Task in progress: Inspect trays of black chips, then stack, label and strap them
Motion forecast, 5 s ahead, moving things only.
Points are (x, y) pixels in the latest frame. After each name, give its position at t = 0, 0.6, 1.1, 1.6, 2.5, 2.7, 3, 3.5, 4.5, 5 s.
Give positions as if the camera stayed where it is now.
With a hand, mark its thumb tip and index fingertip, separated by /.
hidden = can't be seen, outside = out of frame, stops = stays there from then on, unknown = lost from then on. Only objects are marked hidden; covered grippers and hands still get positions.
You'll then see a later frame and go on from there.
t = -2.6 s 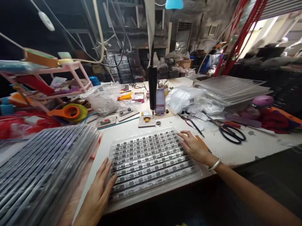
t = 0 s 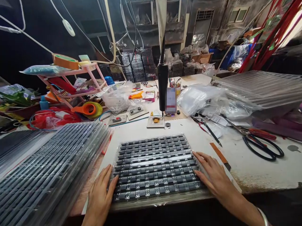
clear ribbed plastic tray lid: (155, 166) (106, 164) (51, 163) (50, 160) stops
orange-handled flat blade: (220, 156) (220, 156) (220, 156) (220, 156) (220, 156) (220, 155) (221, 154) (181, 134) (176, 129) (185, 124)
right hand: (194, 165)/(191, 150) (198, 162)/(194, 144) (201, 159)/(196, 149) (201, 157)/(198, 150) (224, 152)/(225, 150) (225, 157)/(228, 160) (220, 158)/(228, 163) (186, 137)/(186, 135) (180, 132)/(180, 133) (181, 129)/(185, 125)

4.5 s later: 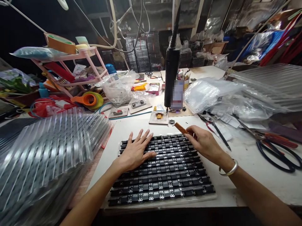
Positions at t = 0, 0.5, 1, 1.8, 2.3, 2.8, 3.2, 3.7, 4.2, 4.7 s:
orange-handled flat blade: (182, 129) (193, 125) (194, 122) (194, 125) (137, 144) (137, 144) (137, 144) (198, 123) (207, 127) (202, 133)
left hand: (156, 153)/(154, 134) (125, 144)/(123, 130) (115, 173)/(113, 154) (119, 182)/(120, 164) (142, 186)/(137, 164) unknown
right hand: (186, 133)/(186, 134) (188, 130)/(193, 127) (189, 126)/(196, 117) (189, 126)/(194, 116) (131, 148)/(132, 129) (133, 147)/(133, 134) (133, 147)/(131, 135) (193, 122)/(197, 110) (205, 124)/(208, 114) (200, 130)/(198, 122)

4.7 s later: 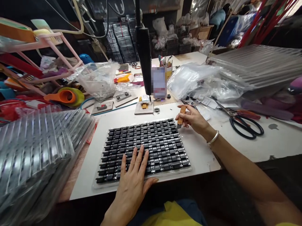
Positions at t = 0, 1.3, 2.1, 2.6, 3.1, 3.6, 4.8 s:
left hand: (155, 174)/(150, 151) (146, 178)/(138, 157) (168, 194)/(169, 177) (189, 187)/(182, 162) (205, 183)/(187, 149) (173, 186)/(158, 157) (122, 194)/(110, 174)

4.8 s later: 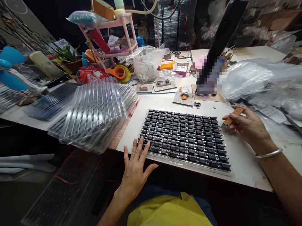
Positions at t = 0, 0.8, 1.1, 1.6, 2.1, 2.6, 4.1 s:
orange-handled flat blade: (233, 116) (233, 117) (232, 117) (234, 118) (233, 117) (233, 118) (240, 112)
left hand: (155, 162)/(150, 143) (145, 160)/(137, 142) (142, 156)/(135, 139) (141, 158)/(140, 147) (139, 154)/(139, 144) (139, 153)/(141, 144) (168, 154)/(170, 135)
right hand: (227, 116)/(232, 108) (226, 116)/(231, 109) (227, 116)/(232, 109) (228, 117)/(232, 109) (227, 116)/(232, 110) (227, 117)/(233, 110) (239, 109)/(242, 101)

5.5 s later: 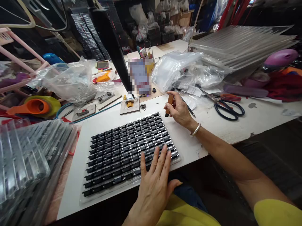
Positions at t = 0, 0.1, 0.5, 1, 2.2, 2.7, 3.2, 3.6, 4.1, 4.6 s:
clear ribbed plastic tray lid: (20, 157) (20, 157) (20, 157) (20, 157) outside (72, 164) (129, 158) (134, 153) (136, 149) (135, 150)
left hand: (178, 176)/(171, 153) (184, 175)/(174, 149) (181, 172)/(175, 150) (73, 196)/(72, 182) outside/(2, 186) unknown
right hand: (166, 104)/(166, 94) (167, 103)/(166, 93) (166, 104)/(166, 94) (171, 108)/(170, 103) (170, 104)/(169, 101) (169, 105)/(168, 102) (159, 112)/(153, 106) (157, 118)/(157, 109) (159, 115)/(158, 109) (159, 116)/(158, 110)

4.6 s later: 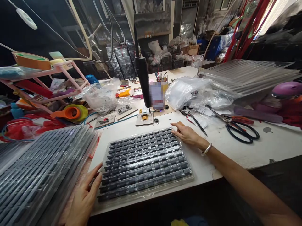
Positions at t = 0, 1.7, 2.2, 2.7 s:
tray of black chips: (144, 163) (163, 184) (186, 180) outside
clear ribbed plastic tray lid: (144, 163) (164, 184) (192, 181) outside
left hand: (103, 173)/(103, 162) (124, 163)/(127, 153) unknown
right hand: (172, 130)/(171, 124) (206, 180)/(201, 165) (262, 214)/(240, 192) outside

